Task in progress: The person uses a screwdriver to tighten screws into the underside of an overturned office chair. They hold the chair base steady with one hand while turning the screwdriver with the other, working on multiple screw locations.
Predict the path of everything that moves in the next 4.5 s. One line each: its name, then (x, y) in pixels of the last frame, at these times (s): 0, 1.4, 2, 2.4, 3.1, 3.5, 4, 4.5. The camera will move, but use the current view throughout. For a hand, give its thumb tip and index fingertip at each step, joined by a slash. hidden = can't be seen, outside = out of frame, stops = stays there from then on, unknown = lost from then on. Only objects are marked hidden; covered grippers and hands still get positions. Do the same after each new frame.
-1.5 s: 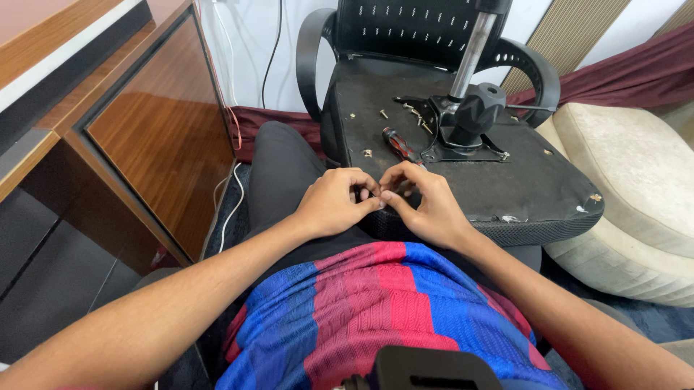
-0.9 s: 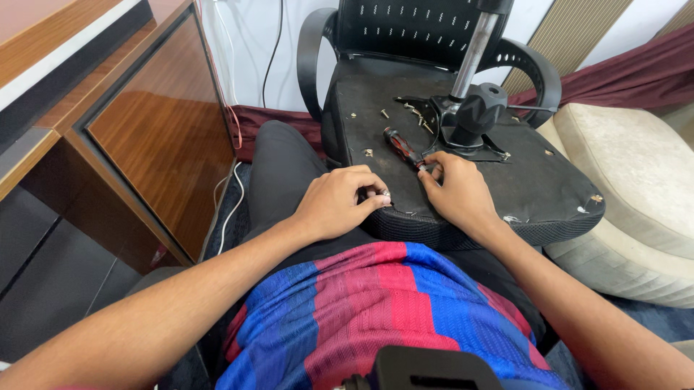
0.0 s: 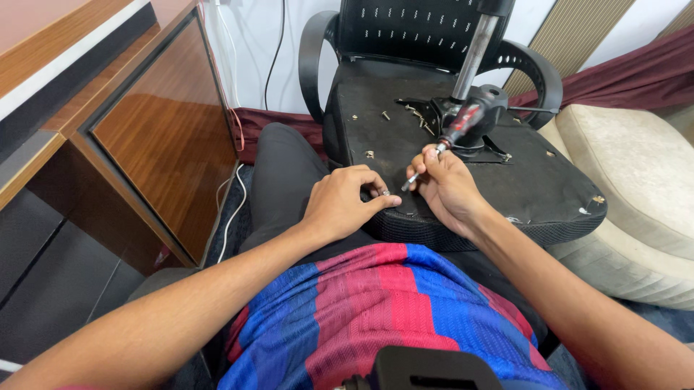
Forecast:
red and black screwdriver: (448, 140) (447, 135) (445, 138) (448, 135) (414, 135) (408, 142) stops
left hand: (399, 203)/(380, 197) (395, 196)/(387, 196) (398, 200)/(377, 196) (395, 202)/(384, 195) (394, 197)/(385, 190) (387, 196)/(383, 189) (386, 200)/(385, 171) (387, 194)/(380, 168)
right hand: (429, 147)/(422, 154) (418, 152)/(413, 161) (413, 157)/(408, 166) (436, 145)/(423, 159) (398, 174)/(418, 173) (383, 197)/(411, 178) (386, 192)/(414, 177) (386, 194)/(407, 177)

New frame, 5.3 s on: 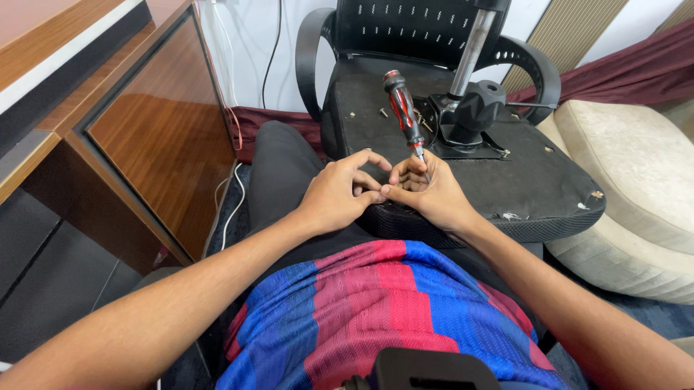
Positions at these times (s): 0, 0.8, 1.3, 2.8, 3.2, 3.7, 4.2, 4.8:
red and black screwdriver: (413, 134) (411, 135) (411, 135) (448, 137) (442, 137) (443, 134) (427, 128) (412, 127)
left hand: (386, 195)/(385, 172) (386, 194)/(379, 180) (392, 194)/(382, 186) (388, 198)/(384, 188) (391, 196)/(384, 186) (391, 196)/(388, 188) (390, 194)/(385, 189) (388, 191)/(393, 187)
right hand: (387, 188)/(416, 172) (387, 189)/(414, 174) (395, 191)/(412, 172) (426, 147)/(415, 158) (413, 155)/(403, 165) (417, 154)/(409, 161) (399, 161)/(391, 168) (392, 165)/(388, 168)

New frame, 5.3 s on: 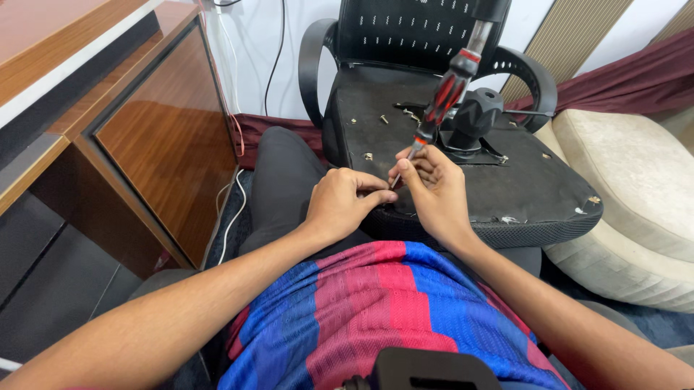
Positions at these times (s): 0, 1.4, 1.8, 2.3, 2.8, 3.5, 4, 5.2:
red and black screwdriver: (427, 129) (431, 137) (439, 139) (441, 139) (431, 136) (426, 131) (447, 131) (371, 167)
small metal screw: hidden hidden hidden hidden hidden (390, 197) (388, 186) (388, 168)
left hand: (394, 196)/(390, 191) (390, 200)/(383, 192) (389, 197)/(386, 189) (394, 197)/(388, 189) (399, 205)/(381, 195) (386, 205)/(388, 196) (384, 192)/(388, 185) (385, 173)/(396, 174)
right hand: (401, 161)/(399, 159) (401, 164)/(396, 164) (407, 160)/(401, 164) (411, 158)/(403, 161) (398, 163)/(396, 164) (403, 164)/(401, 167) (422, 153)/(414, 155) (389, 180)/(381, 204)

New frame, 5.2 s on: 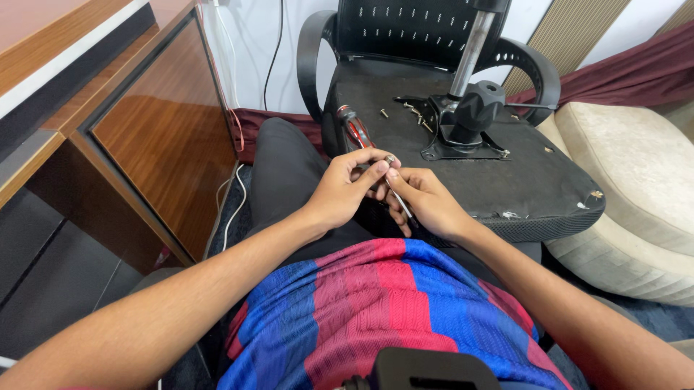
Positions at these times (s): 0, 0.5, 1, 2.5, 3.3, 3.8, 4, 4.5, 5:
red and black screwdriver: (372, 159) (359, 161) (356, 168) (362, 175) (364, 176) (365, 174) (368, 175) (406, 172) (460, 161)
small metal screw: (389, 160) hidden hidden (440, 160) (427, 148) (431, 136) stops
left hand: (387, 165)/(398, 167) (384, 166)/(395, 162) (386, 172)/(391, 172) (367, 177)/(374, 144) (370, 182)/(380, 156) (372, 182)/(380, 155) (378, 177)/(384, 157) (400, 171)/(409, 174) (360, 160)/(349, 170)
right hand: (390, 172)/(382, 197) (390, 172)/(387, 166) (392, 175)/(383, 162) (433, 160)/(424, 149) (427, 148)/(421, 149) (431, 143)/(426, 140) (429, 142)/(421, 137) (418, 146)/(407, 164) (481, 139)/(460, 156)

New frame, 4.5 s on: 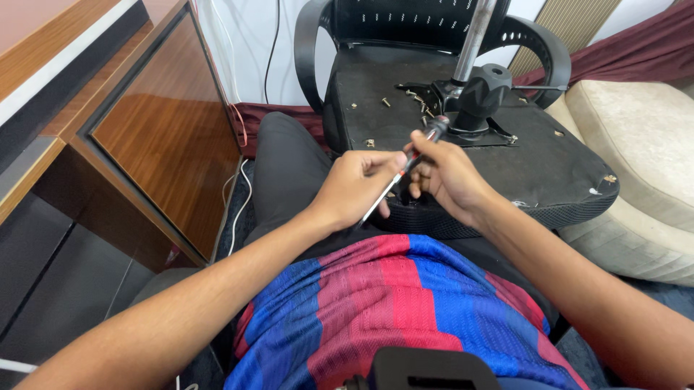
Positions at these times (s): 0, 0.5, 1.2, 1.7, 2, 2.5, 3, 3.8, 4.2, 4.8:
red and black screwdriver: (409, 160) (465, 147) (470, 148) (475, 152) (478, 155) (479, 154) (476, 157) (460, 152) (498, 167) (614, 238)
black chair seat with metal post: (467, 143) (470, 144) (473, 150) (477, 141) stops
black office chair with perforated backrest and armrests: (419, 44) (419, 44) (414, 53) (398, 45) (398, 45) (402, 46) (395, 41) (392, 42) (389, 43) (386, 44)
left hand: (403, 159)/(412, 162) (362, 150)/(351, 161) (390, 173)/(368, 187) (398, 167)/(383, 188) (335, 92)/(302, 88) (338, 90)/(296, 78) (347, 106)/(323, 97) (374, 119)/(342, 107) (373, 108)/(336, 93) (370, 111)/(353, 99)
right hand: (421, 133)/(410, 152) (486, 123)/(464, 142) (470, 129)/(471, 139) (473, 133)/(474, 142) (471, 136)/(475, 145) (471, 139)/(476, 148) (466, 144)/(473, 151) (435, 143)/(452, 141) (478, 168)/(490, 168) (613, 182)/(613, 209)

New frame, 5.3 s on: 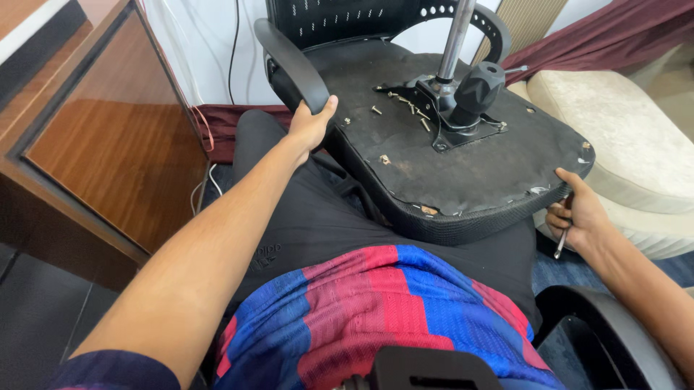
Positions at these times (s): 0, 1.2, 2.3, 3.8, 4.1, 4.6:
red and black screwdriver: (567, 217) (623, 136) (467, 124) (435, 109) (427, 105) (426, 103)
black office chair with perforated backrest and armrests: (349, 40) (334, 46) stops
left hand: (334, 97)/(322, 97) (351, 133)/(338, 125) (380, 160)/(368, 150) (393, 168)/(395, 163) stops
right hand: (559, 170)/(567, 194) (655, 110)/(643, 116) (447, 127)/(498, 109) (410, 130)/(417, 106) (403, 136)/(408, 119) (404, 134)/(400, 132)

